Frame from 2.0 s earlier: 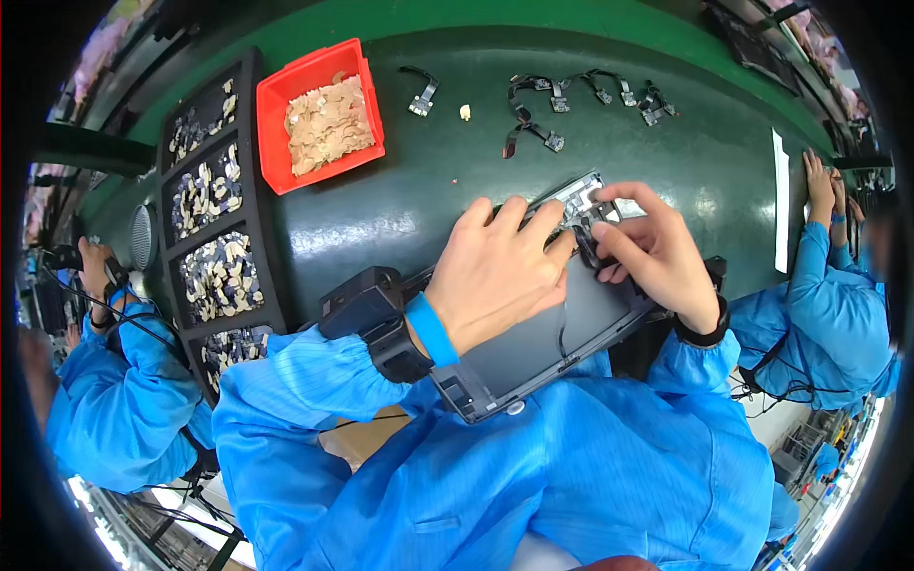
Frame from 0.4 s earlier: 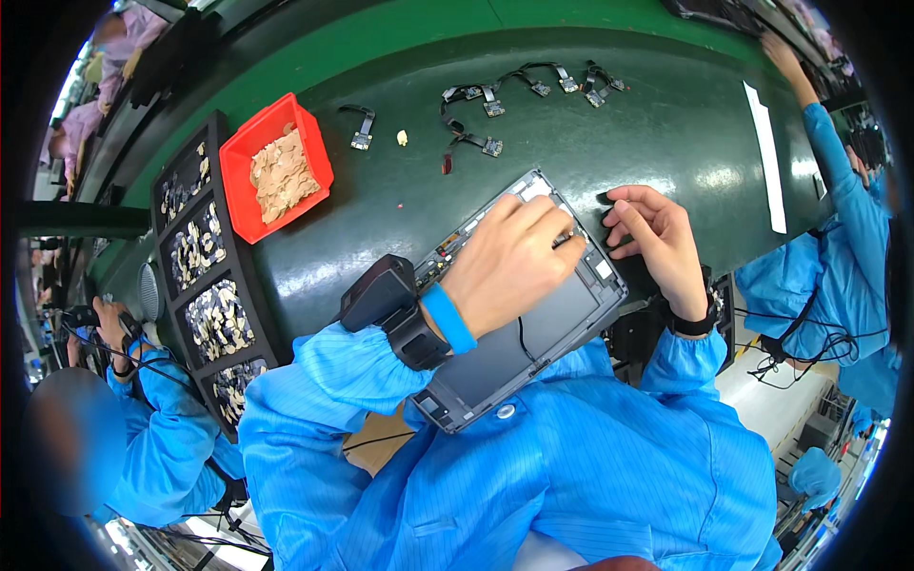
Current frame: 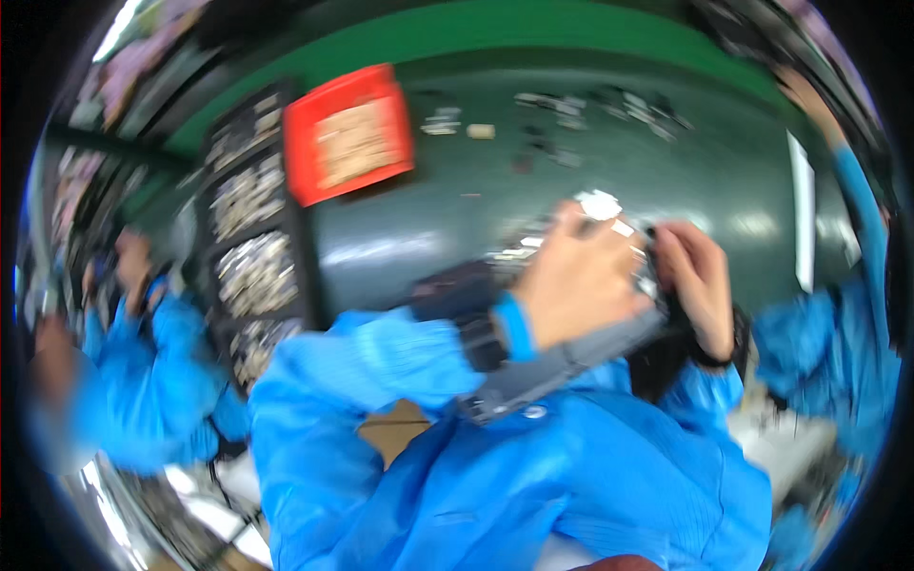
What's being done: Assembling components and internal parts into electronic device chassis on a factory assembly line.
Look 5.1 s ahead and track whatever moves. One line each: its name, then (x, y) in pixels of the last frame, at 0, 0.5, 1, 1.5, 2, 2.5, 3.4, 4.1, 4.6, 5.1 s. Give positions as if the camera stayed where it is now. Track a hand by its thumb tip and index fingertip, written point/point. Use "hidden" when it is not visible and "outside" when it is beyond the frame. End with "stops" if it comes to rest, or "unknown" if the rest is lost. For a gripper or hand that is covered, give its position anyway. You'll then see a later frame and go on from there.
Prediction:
open dark tablet chassis: (554, 307) (574, 269) (668, 83) (513, 1) (332, 30) stops
left hand: (632, 307)/(630, 267) (643, 329)/(645, 276) (640, 369)/(645, 346) (609, 296)/(596, 284) (613, 297)/(600, 287) (207, 219)/(222, 211) (142, 194)/(151, 187) (146, 186)/(156, 180) (139, 195)/(149, 187) (141, 193)/(151, 189)
right hand: (665, 237)/(654, 231) (671, 239)/(674, 242) (787, 116)/(770, 92) outside (523, 271)/(605, 215) (527, 296)/(566, 283) (527, 303)/(542, 289) (591, 325)/(588, 224) (543, 305)/(522, 266) (558, 301)/(540, 268)

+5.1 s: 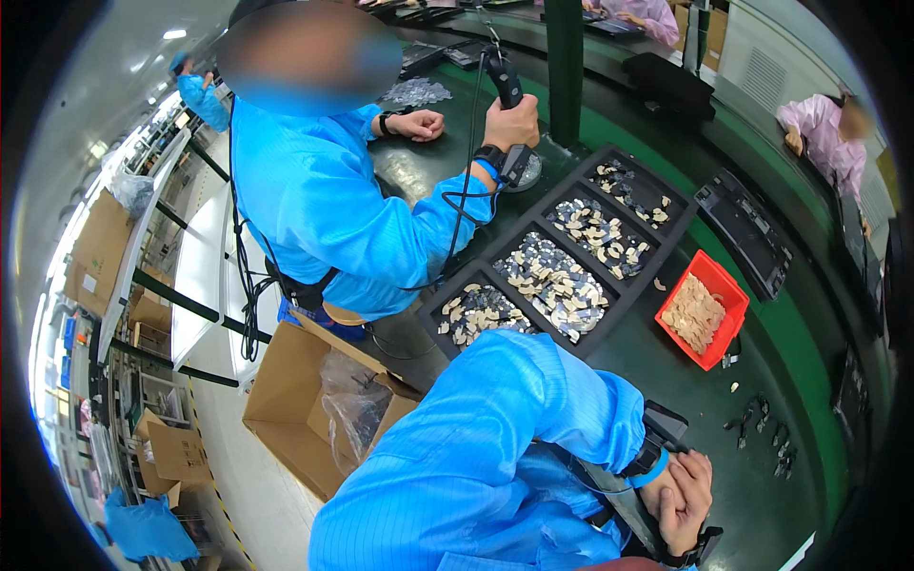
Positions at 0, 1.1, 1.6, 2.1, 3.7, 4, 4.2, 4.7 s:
open dark tablet chassis: (851, 393) (851, 393) (851, 393) (851, 393) hidden (851, 376) (826, 449) (731, 488)
left hand: (516, 90)/(526, 100) (659, 517)/(657, 509) (658, 507)/(648, 492) (655, 522)/(652, 514) (658, 516)/(656, 508) (662, 516)/(658, 507) (661, 510)/(655, 498) (622, 518)/(633, 502)
right hand: (664, 496)/(674, 471) (806, 521)/(794, 531) (793, 497)/(790, 505) unknown

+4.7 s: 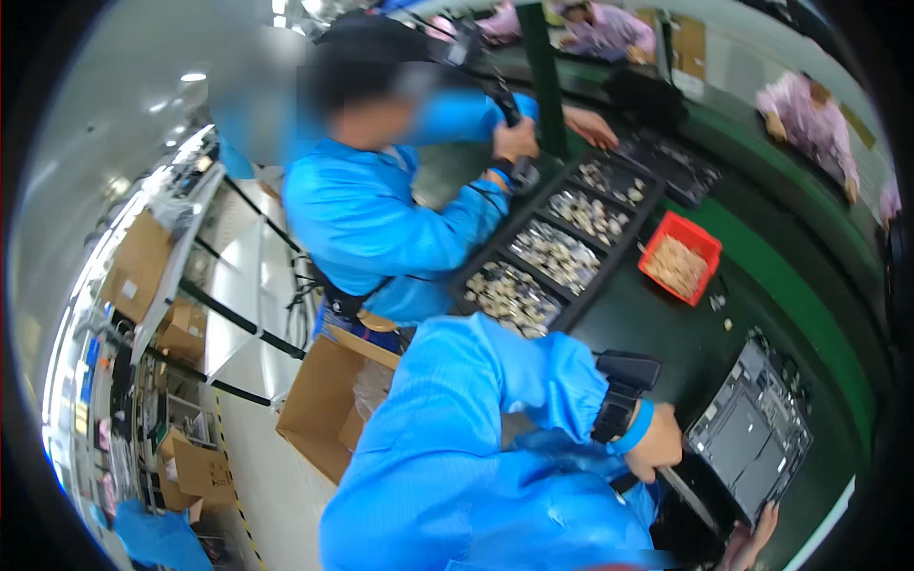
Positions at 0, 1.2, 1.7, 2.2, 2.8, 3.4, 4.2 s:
open dark tablet chassis: (750, 428) (705, 445) (712, 422) (701, 418) stops
black flex cable with connector: hidden hidden hidden (632, 162) (772, 331) (761, 333) (751, 328)
left hand: (645, 472)/(654, 457) (620, 186)/(614, 176) (620, 167)/(621, 159) (630, 157)/(629, 146) (769, 325)/(790, 307) (754, 336)/(762, 318) (697, 243)/(700, 235)
right hand: (767, 509)/(771, 498) (741, 493)/(744, 492) (752, 476)/(752, 478) (787, 475)/(787, 472) (787, 330)/(755, 334) (756, 350)/(756, 329) (756, 349)/(752, 328)

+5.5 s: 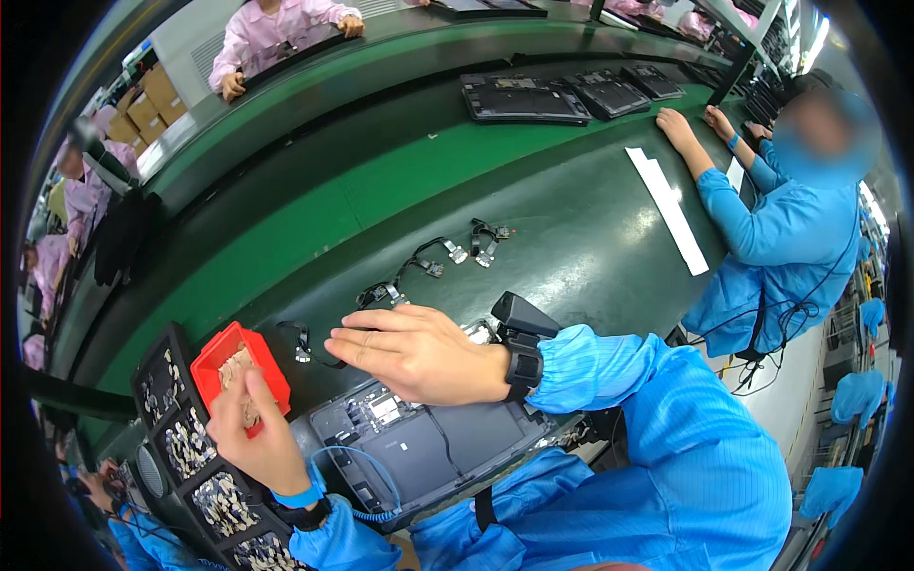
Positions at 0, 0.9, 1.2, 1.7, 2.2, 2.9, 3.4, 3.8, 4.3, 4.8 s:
open dark tablet chassis: (428, 425) (428, 425) (428, 425) (428, 425) (428, 425) (428, 425) (428, 425) (494, 440) (487, 443) (483, 445)
black flex cable with connector: hidden (361, 475) (364, 472) (363, 477) (411, 458) (480, 416) (535, 379) (508, 381) (512, 381) (510, 390)
left hand: (241, 380)/(232, 366) (364, 487)/(360, 477) (356, 483)/(373, 478) (369, 483)/(371, 472) (412, 468)/(423, 457) (412, 435)/(374, 388) (463, 444)/(446, 405) (475, 413)/(488, 392) (484, 413)/(496, 393) (487, 419)/(497, 398)
right hand: (376, 371)/(335, 342) (629, 129)/(613, 99) (624, 135)/(602, 107) (575, 203)/(560, 193) (432, 472)/(399, 442) (487, 427)/(459, 392) (542, 379)/(539, 370) (518, 381)/(517, 374) (517, 374)/(520, 373) (516, 384)/(520, 383)

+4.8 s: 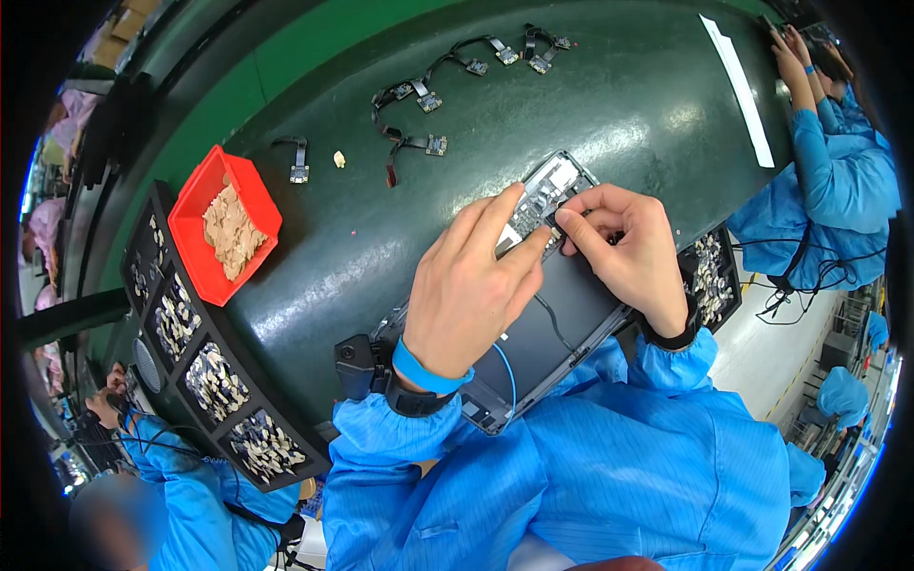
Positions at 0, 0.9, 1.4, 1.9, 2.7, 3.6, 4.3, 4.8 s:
open dark tablet chassis: (514, 293) (517, 292) (522, 301) (556, 291) (550, 284) (516, 274) (565, 111) (225, 47)
left hand: (525, 258)/(541, 231) (525, 257)/(540, 231) (527, 251)/(542, 226) (595, 249)/(600, 228) (589, 249)/(599, 231) (612, 332)/(596, 242) (642, 395)/(688, 302) (432, 342)/(419, 316)
right hand: (564, 218)/(567, 219) (562, 219)/(562, 221) (566, 212)/(576, 204) (625, 181)/(638, 178) (642, 178)/(646, 184) (612, 212)/(614, 207) (709, 46)/(685, 18) (248, 25)/(248, 29)

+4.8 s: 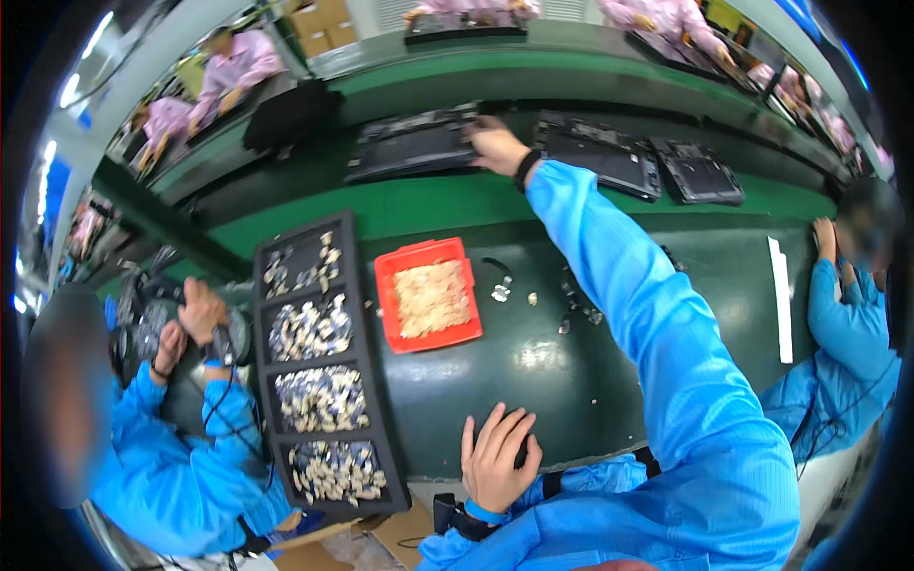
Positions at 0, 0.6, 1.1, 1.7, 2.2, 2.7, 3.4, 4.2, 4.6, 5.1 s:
open dark tablet chassis: (417, 143) (338, 171) (338, 171) (338, 171) (338, 171) (338, 171) (338, 171) (338, 171) (338, 171) hidden
open dark tablet chassis: (597, 154) (597, 154) (555, 152) (650, 293) (592, 402) (585, 407) stops
black flex cable with connector: hidden hidden hidden hidden (312, 325) (273, 336) (476, 391) (514, 346) (515, 351) (543, 338)
left hand: (523, 446)/(524, 425) (519, 449)/(524, 438) (521, 441)/(524, 432) (440, 475)/(431, 466) (320, 326)/(303, 317) (287, 319)/(279, 314) (463, 366)/(456, 350) (497, 353)/(492, 340) (493, 358)/(490, 346) (500, 349)/(496, 334)
right hand: (447, 139)/(442, 140) (667, 181)/(678, 164) (598, 159)/(621, 175) (741, 309)/(738, 262) (668, 386)/(677, 353) (664, 354)/(662, 326) (490, 394)/(478, 368) (527, 337)/(512, 327) (528, 340)/(513, 331) (542, 329)/(527, 326)

